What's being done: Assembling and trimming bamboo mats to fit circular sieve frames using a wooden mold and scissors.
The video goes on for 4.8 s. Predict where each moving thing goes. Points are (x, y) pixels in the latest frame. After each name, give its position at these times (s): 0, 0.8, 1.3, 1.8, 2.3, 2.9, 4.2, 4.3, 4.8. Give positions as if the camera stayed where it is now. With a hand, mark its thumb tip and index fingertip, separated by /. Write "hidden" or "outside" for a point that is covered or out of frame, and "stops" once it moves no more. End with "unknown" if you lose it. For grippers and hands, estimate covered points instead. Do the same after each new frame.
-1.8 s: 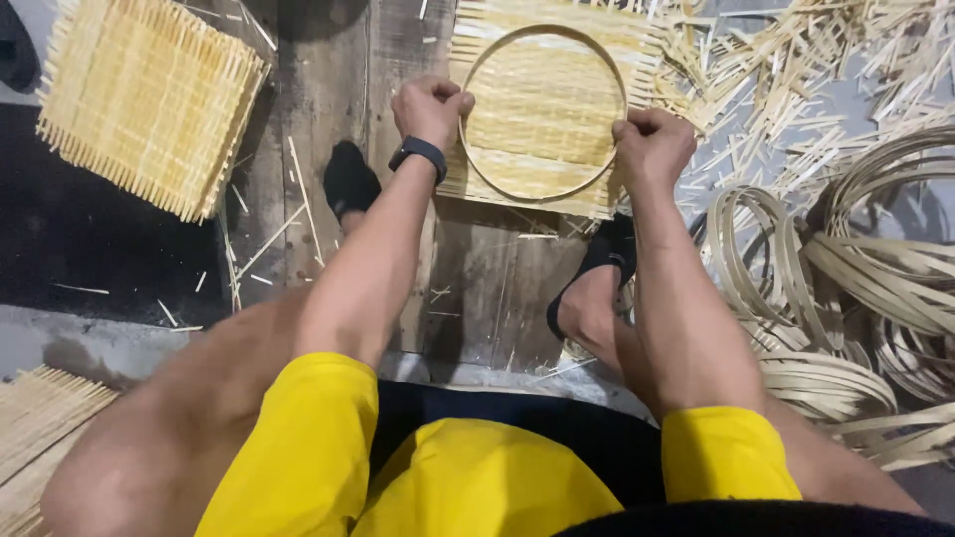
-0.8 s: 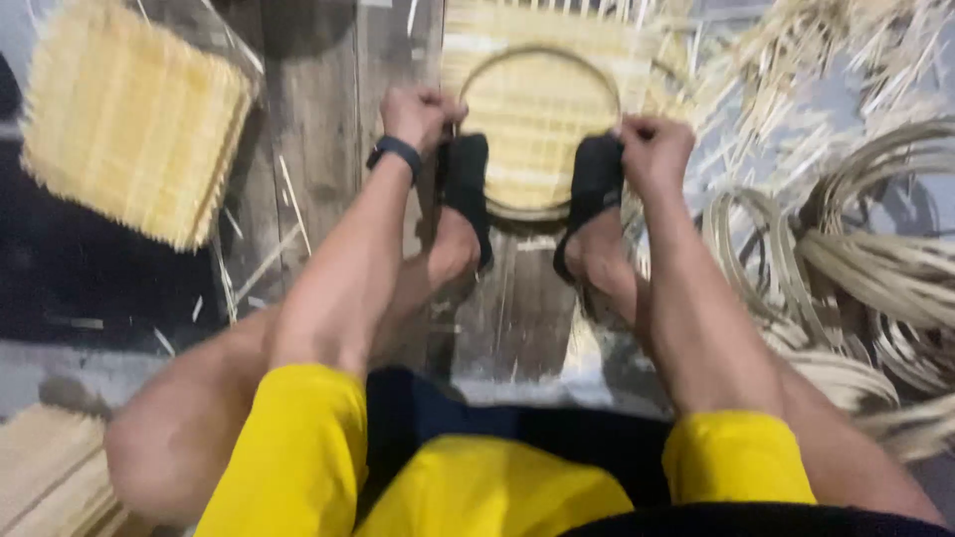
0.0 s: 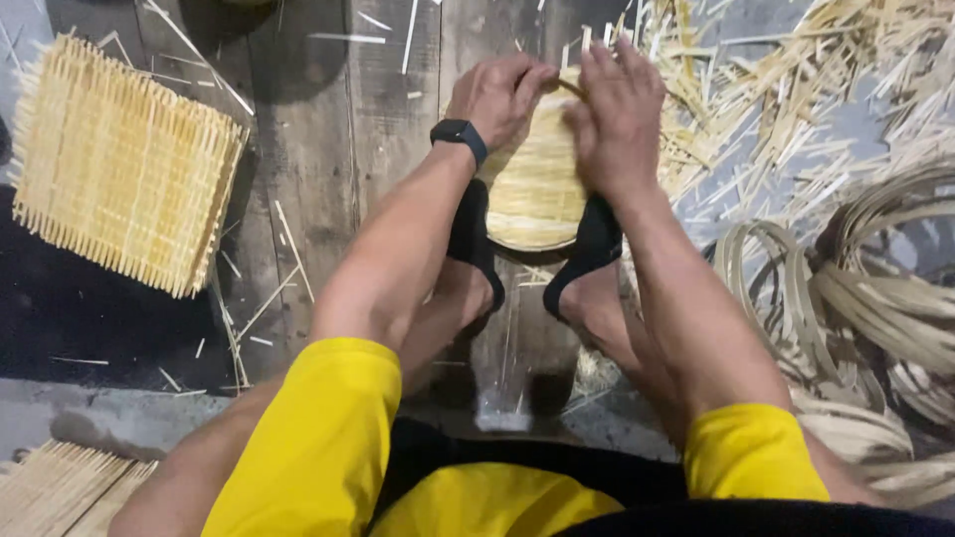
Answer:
thin bamboo hoop: (546, 164) (542, 167) (577, 105) (526, 156) (541, 150) (533, 155) (558, 171) (553, 163) (567, 169)
woven bamboo mat: (543, 164) (543, 168) (585, 114) (533, 154) (546, 147) (536, 153) (564, 171) (560, 163) (573, 170)
round wooden mold: hidden hidden hidden (526, 156) (541, 150) (534, 155) (559, 171) (556, 164) (569, 170)
large metal scissors: hidden hidden (669, 307) (669, 307) (661, 326) (678, 168) (645, 160) (651, 166) (653, 157)
left hand: (550, 68)/(543, 76) (549, 60)/(522, 81) (532, 121)/(525, 88) (571, 172)/(505, 107) (553, 179)/(569, 115) (569, 193)/(556, 123) (568, 221)/(601, 154) (568, 212)/(578, 128) (560, 210)/(605, 136)
right hand: (566, 115)/(574, 80) (596, 76)/(593, 104) (721, 269)/(729, 256) (639, 336)/(674, 337) (643, 376)/(647, 368) (631, 206)/(631, 221) (663, 190)/(686, 175) (667, 194)/(687, 183) (652, 188)/(698, 175)

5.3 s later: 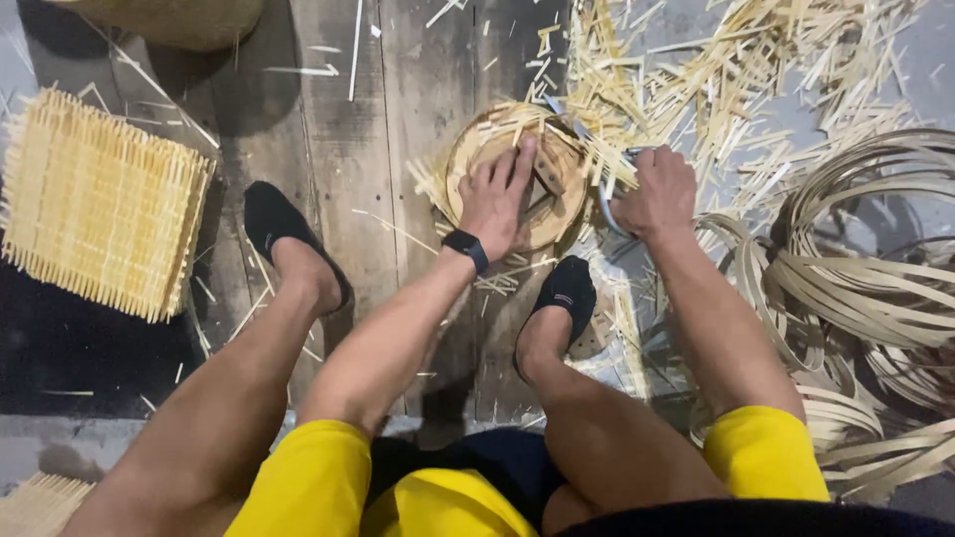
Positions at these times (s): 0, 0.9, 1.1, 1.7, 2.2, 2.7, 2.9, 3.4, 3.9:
thin bamboo hoop: (516, 179) (513, 171) (505, 169) (513, 178) (510, 181) (513, 187) (517, 190) (512, 192) (515, 209)
round wooden mold: (518, 179) (513, 171) (505, 169) (513, 178) (510, 181) (513, 187) (517, 190) (512, 194) (515, 210)
large metal scissors: (600, 160) (597, 152) (608, 160) (599, 154) (606, 160) (612, 161) (599, 155) (677, 136) (662, 135)
left hand: (514, 225)/(523, 143) (539, 221)/(538, 158) (515, 229)/(537, 171) (529, 228)/(527, 136) (530, 227)/(543, 146) (509, 251)/(560, 178) (499, 253)/(565, 187) (504, 126)/(493, 119) (513, 137)/(499, 125)
right hand: (621, 196)/(645, 166) (618, 189)/(644, 169) (629, 185)/(652, 171) (607, 183)/(648, 166) (631, 185)/(658, 174) (616, 195)/(655, 185) (615, 186)/(651, 170) (635, 182)/(675, 167) (576, 188)/(578, 198)

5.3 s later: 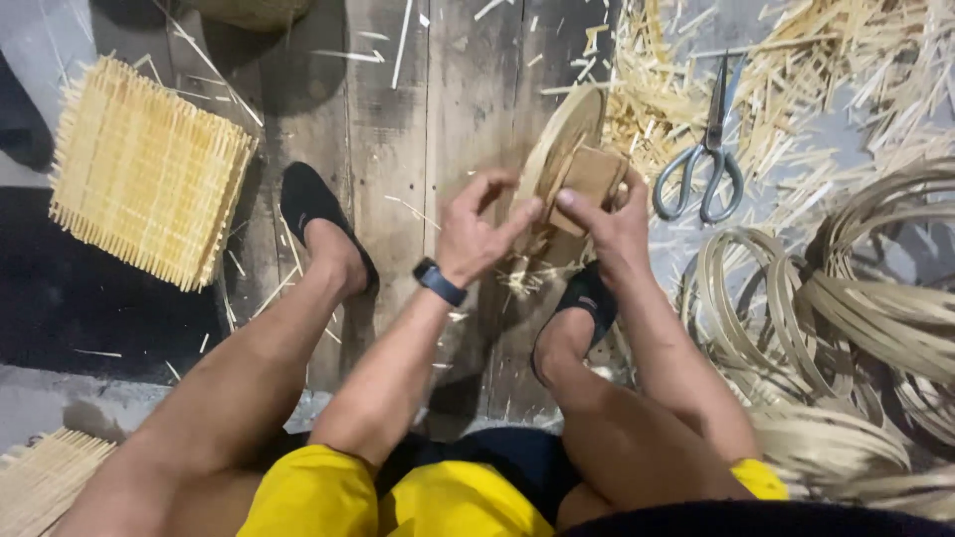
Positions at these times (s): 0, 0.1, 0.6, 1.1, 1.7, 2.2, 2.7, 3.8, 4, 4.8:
thin bamboo hoop: (557, 164) (553, 172) (514, 175) (487, 163) (366, 63) outside hidden hidden hidden hidden
woven bamboo mat: hidden hidden (514, 175) (487, 163) (366, 63) outside hidden hidden hidden hidden
round wooden mold: (576, 173) (569, 179) (638, 176) (689, 185) (687, 195) (682, 194) (608, 167) (500, 167) (500, 167) hidden
woven bamboo mat: (151, 173) (151, 173) (151, 173) (151, 173) (151, 173) (151, 173) (151, 173) (79, 189) (256, 128) (515, 156)
left hand: (538, 213)/(520, 174) (529, 191)/(518, 161) (449, 142)/(453, 137) (546, 214)/(531, 176) unknown
right hand: (565, 198)/(618, 166) (555, 203)/(597, 169) (654, 196)/(656, 175) (662, 197)/(759, 170) (665, 205)/(766, 179) (660, 205)/(763, 181) (667, 171)/(652, 144) (604, 211)/(587, 218) (634, 186)/(600, 192) (630, 185)/(658, 165)

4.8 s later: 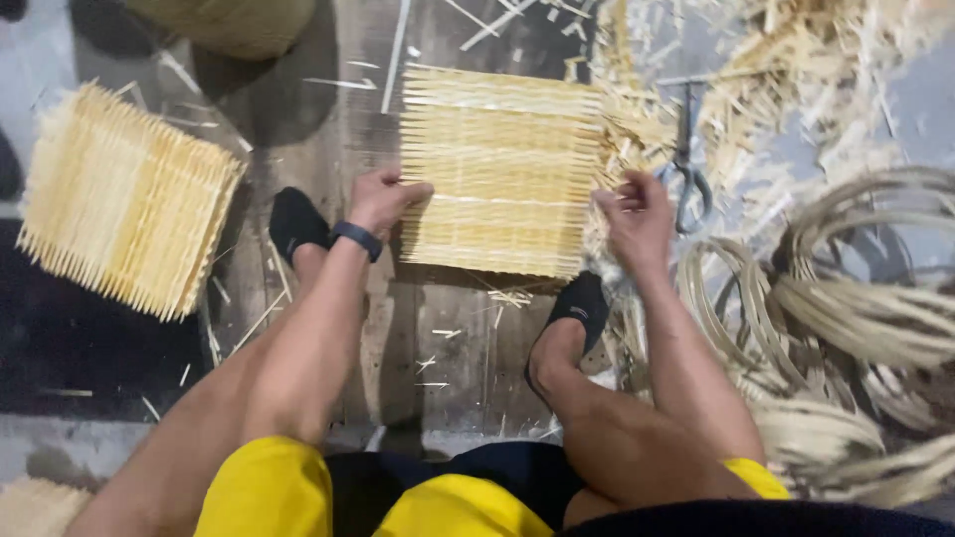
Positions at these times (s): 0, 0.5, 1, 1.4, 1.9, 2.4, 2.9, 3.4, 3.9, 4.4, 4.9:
thin bamboo hoop: hidden (732, 298) (704, 280) (576, 190) (583, 285) (576, 302) (554, 215) (522, 138) (510, 175) (506, 180) (510, 189)
small bunch of bamboo hoops: (734, 313) (730, 321) (699, 287) (693, 292) stops
left hand: (429, 190)/(423, 176) (404, 159)/(366, 134) (481, 140)/(492, 133) (469, 147)/(491, 150) (538, 192)/(548, 216) (505, 144)/(514, 221) (474, 136)/(482, 173) (393, 138)/(418, 109) (438, 175)/(427, 169) (435, 179)/(424, 171) (440, 187)/(429, 180)
right hand: (604, 199)/(629, 181) (731, 321)/(741, 316) (656, 297)/(651, 295) (706, 176)/(704, 153) (560, 216)/(573, 194) (529, 209)/(548, 213) (672, 158)/(652, 197) (631, 166)/(624, 149) (584, 178)/(587, 169) (576, 182)/(585, 175) (580, 185)/(586, 183)

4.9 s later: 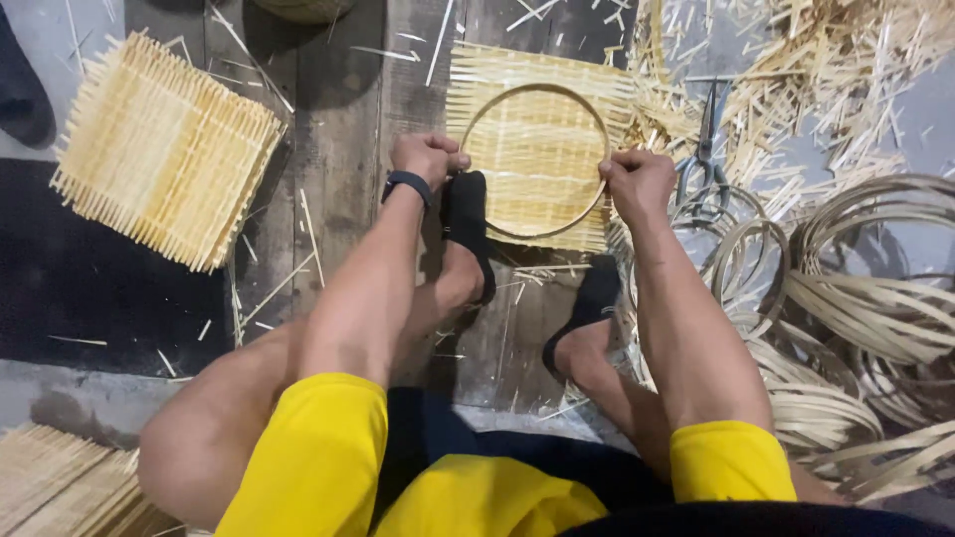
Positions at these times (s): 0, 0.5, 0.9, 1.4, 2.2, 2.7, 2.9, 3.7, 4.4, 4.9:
round wooden mold: hidden hidden hidden hidden hidden hidden (525, 138) (536, 164) (547, 177) (545, 192)
large metal scissors: (704, 158) (704, 158) (704, 158) (704, 158) (704, 158) (704, 158) (704, 158) (692, 159) (631, 168) (620, 159)
woven bamboo mat: (536, 148) (536, 148) (548, 130) (543, 124) (529, 177) (586, 96) (538, 136) (547, 152) (557, 167) (555, 184)
thin bamboo hoop: (534, 161) (531, 177) (542, 157) (537, 152) (528, 184) (571, 100) (525, 141) (536, 164) (547, 177) (545, 192)
small bunch of bamboo hoops: (727, 268) (727, 268) (727, 268) (727, 268) (727, 268) (732, 256) (733, 259) (765, 235) stops
left hand: (465, 157)/(454, 150) (460, 164)/(449, 151) (547, 84)/(545, 77) (539, 85)/(538, 78) (531, 85)/(517, 102) (544, 123)/(526, 113) (486, 187)/(502, 182) (552, 203)/(539, 109) (551, 224)/(579, 143) (535, 233)/(585, 177)
right hand: (605, 159)/(610, 157) (592, 176)/(608, 159) (483, 228)/(500, 167) (504, 214)/(498, 172) (577, 101)/(577, 119) (660, 254)/(648, 243) (634, 242)/(633, 240) (648, 215)/(654, 211) (642, 200)/(664, 183) (632, 192)/(659, 178)

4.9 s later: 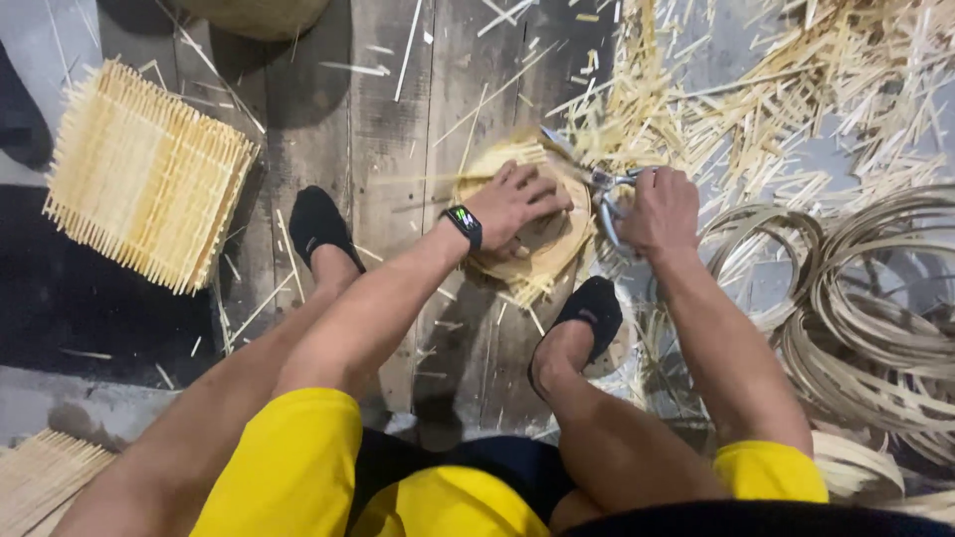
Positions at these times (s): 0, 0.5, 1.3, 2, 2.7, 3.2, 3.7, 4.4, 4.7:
large metal scissors: (601, 179) (612, 208) (617, 191) (604, 175) (611, 183) (594, 183) (620, 204) (695, 160) (692, 158)
left hand: (517, 254)/(565, 198) (550, 228)/(515, 162) (562, 253)/(561, 189) (550, 252)/(527, 166) (539, 252)/(521, 162) (512, 250)/(552, 180) (538, 241)/(556, 187) (511, 159)/(507, 141) (528, 150)/(518, 143)
right hand: (620, 208)/(650, 193) (617, 230)/(651, 219) (634, 216)/(665, 200) (614, 215)/(659, 193) (627, 213)/(658, 189) (611, 209)/(647, 187) (620, 210)/(649, 189) (650, 187)/(687, 193) (585, 203)/(588, 199)

